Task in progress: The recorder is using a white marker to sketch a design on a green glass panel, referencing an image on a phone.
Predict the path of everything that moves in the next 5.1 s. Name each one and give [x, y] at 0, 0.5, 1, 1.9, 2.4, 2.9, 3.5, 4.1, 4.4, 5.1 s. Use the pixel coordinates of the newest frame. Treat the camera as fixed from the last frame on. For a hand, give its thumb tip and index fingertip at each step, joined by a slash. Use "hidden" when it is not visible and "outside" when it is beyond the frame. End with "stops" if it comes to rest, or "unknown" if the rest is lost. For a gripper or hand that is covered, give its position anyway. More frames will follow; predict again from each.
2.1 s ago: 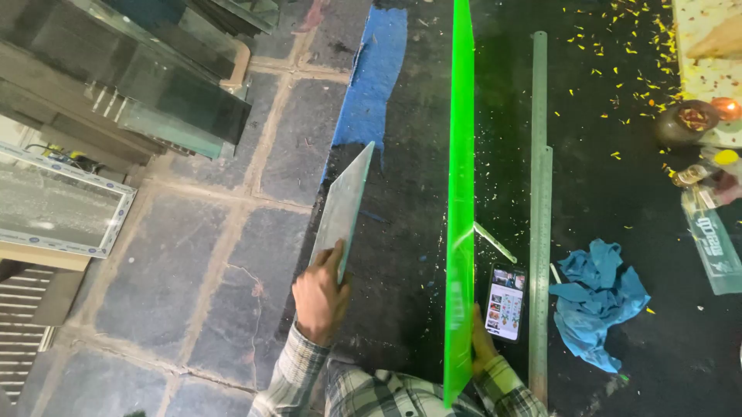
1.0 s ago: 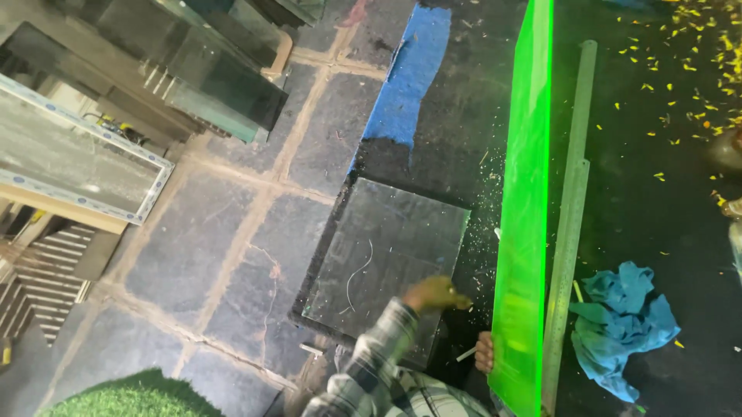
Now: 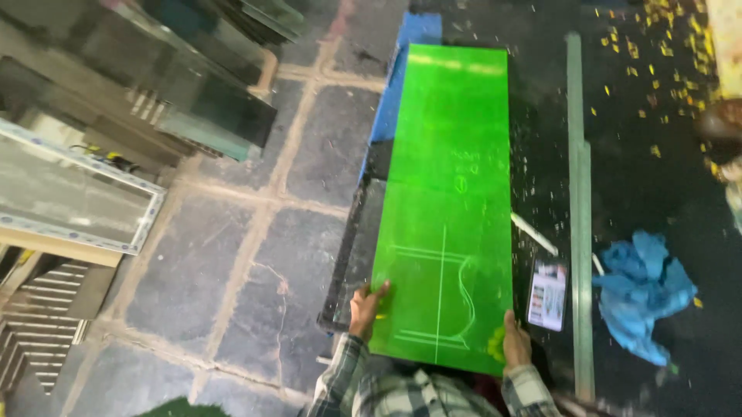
left hand: [387, 282]/[382, 282] [363, 276]/[366, 283] [372, 288]/[368, 283] [365, 288]/[361, 293] [369, 318]/[366, 308] [360, 333]/[357, 308] [366, 336]/[361, 305] [367, 333]/[368, 304] [368, 331]/[365, 307] [365, 333]/[364, 311]
right hand: [510, 311]/[498, 326] [479, 336]/[474, 339] [467, 346]/[484, 333] [476, 342]/[485, 339] [480, 370]/[504, 342] [459, 377]/[485, 348] [463, 366]/[494, 341] stops

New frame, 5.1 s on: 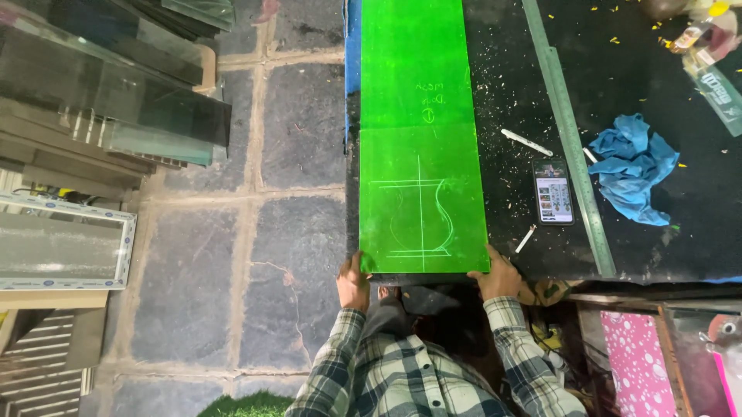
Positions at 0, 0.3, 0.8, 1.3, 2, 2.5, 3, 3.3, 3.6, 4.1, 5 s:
long green glass panel: [419, 122] [417, 121] [418, 115] [426, 115] [429, 126] [434, 127] [430, 121] [430, 126] [432, 125] [427, 124] [435, 107]
left hand: [368, 274]/[360, 251] [363, 272]/[359, 254] [368, 271]/[361, 260] [372, 203]/[362, 192] [374, 154]/[366, 146] [378, 159]/[369, 149] [375, 154]/[368, 145] [373, 156]/[367, 147] [372, 157]/[366, 148] [373, 159]/[366, 150] [388, 262]/[376, 245]
right hand: [468, 274]/[488, 244] [467, 274]/[487, 245] [472, 275]/[489, 246] [484, 257]/[507, 247] [474, 164]/[482, 152] [481, 158]/[497, 148] [471, 147]/[486, 141] [474, 140]/[492, 128] [463, 117]/[492, 100] [460, 121]/[473, 97] [491, 256]/[510, 234]

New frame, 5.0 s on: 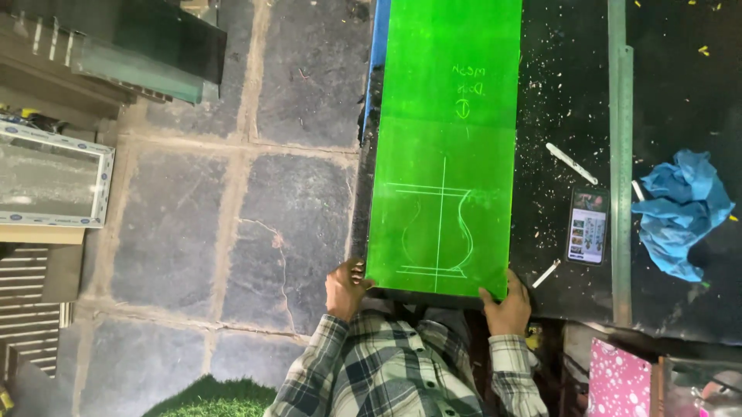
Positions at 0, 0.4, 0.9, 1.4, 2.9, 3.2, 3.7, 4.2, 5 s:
long green glass panel: [449, 114] [446, 122] [444, 131] [438, 132] [441, 155] [441, 156] [441, 154] [444, 156] [445, 161]
left hand: [372, 283]/[362, 262] [369, 284]/[366, 266] [364, 287]/[365, 272] [360, 296]/[361, 266] [357, 285]/[366, 279] [356, 285]/[367, 275] [357, 285]/[368, 277] [359, 286]/[369, 275] [360, 284]/[365, 285]
right hand: [483, 291]/[508, 271] [482, 293]/[505, 271] [473, 303]/[500, 281] [480, 308]/[498, 282] [480, 296]/[497, 282] [481, 297]/[498, 282] [480, 295]/[494, 289] [480, 296]/[496, 293] [481, 292]/[499, 296]

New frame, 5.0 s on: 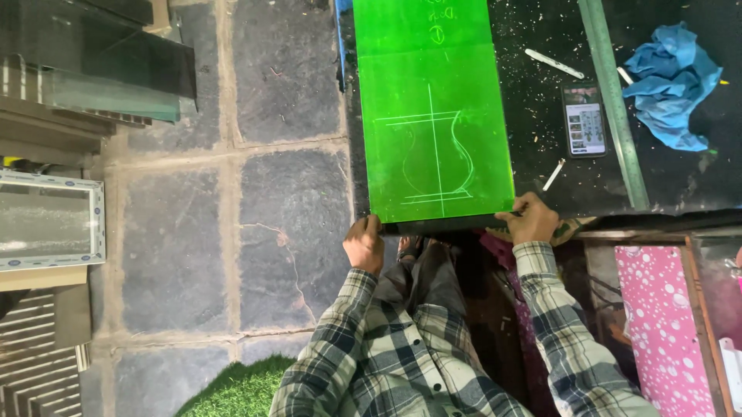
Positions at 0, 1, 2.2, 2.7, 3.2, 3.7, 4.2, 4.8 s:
long green glass panel: [432, 75] [431, 68] [440, 64] [440, 68] [434, 66] [438, 54] stops
left hand: [370, 228]/[376, 226] [371, 229]/[377, 227] [386, 217]/[379, 208] [389, 218]/[378, 207] [376, 204]/[365, 192] [382, 86]/[367, 89] [379, 84]/[368, 89] [377, 82]/[368, 87]
right hand: [497, 212]/[516, 208] [513, 208]/[521, 201] [517, 209]/[527, 193] [519, 203]/[531, 194] [516, 200]/[527, 188] [513, 196]/[527, 181] [500, 137]/[514, 119] [499, 127]/[513, 114]

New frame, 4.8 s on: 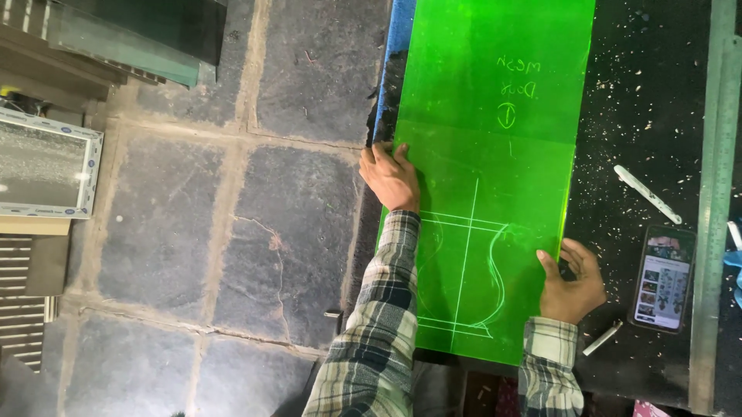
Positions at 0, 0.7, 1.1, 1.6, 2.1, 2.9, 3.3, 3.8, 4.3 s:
long green glass panel: [487, 137] [490, 154] [491, 159] [488, 159] [488, 160] [495, 160] [488, 162] [490, 159] [508, 135]
left hand: [402, 145]/[390, 147] [388, 207]/[383, 197] [377, 347]/[375, 329] [371, 325]/[367, 316] [369, 320]/[364, 313] [368, 316]/[363, 306] [365, 315]/[362, 307] [366, 315]/[362, 308] [376, 308]/[373, 301]
right hand: [540, 251]/[565, 240] [544, 267]/[568, 260] [542, 363]/[555, 360] [535, 363]/[545, 353] [535, 362]/[540, 357] outside outside outside outside

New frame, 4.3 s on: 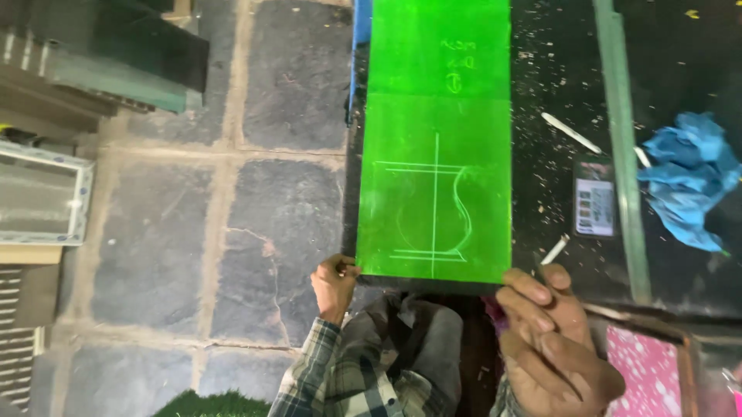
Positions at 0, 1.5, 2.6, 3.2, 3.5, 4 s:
long green glass panel: [438, 107] [444, 114] [430, 132] [427, 143] stops
white marking pencil: [554, 250] [554, 250] [556, 253] [502, 153] [474, 152] [483, 168]
left hand: [354, 266]/[350, 261] [377, 124]/[369, 118] [348, 101]/[346, 92] [358, 93]/[341, 84] [369, 104]/[343, 93] [368, 106]/[346, 89]
right hand: [541, 349]/[553, 289] [564, 270]/[583, 275] [569, 268]/[568, 269] [519, 186]/[512, 184] [483, 181]/[479, 178] [487, 197]/[487, 195]

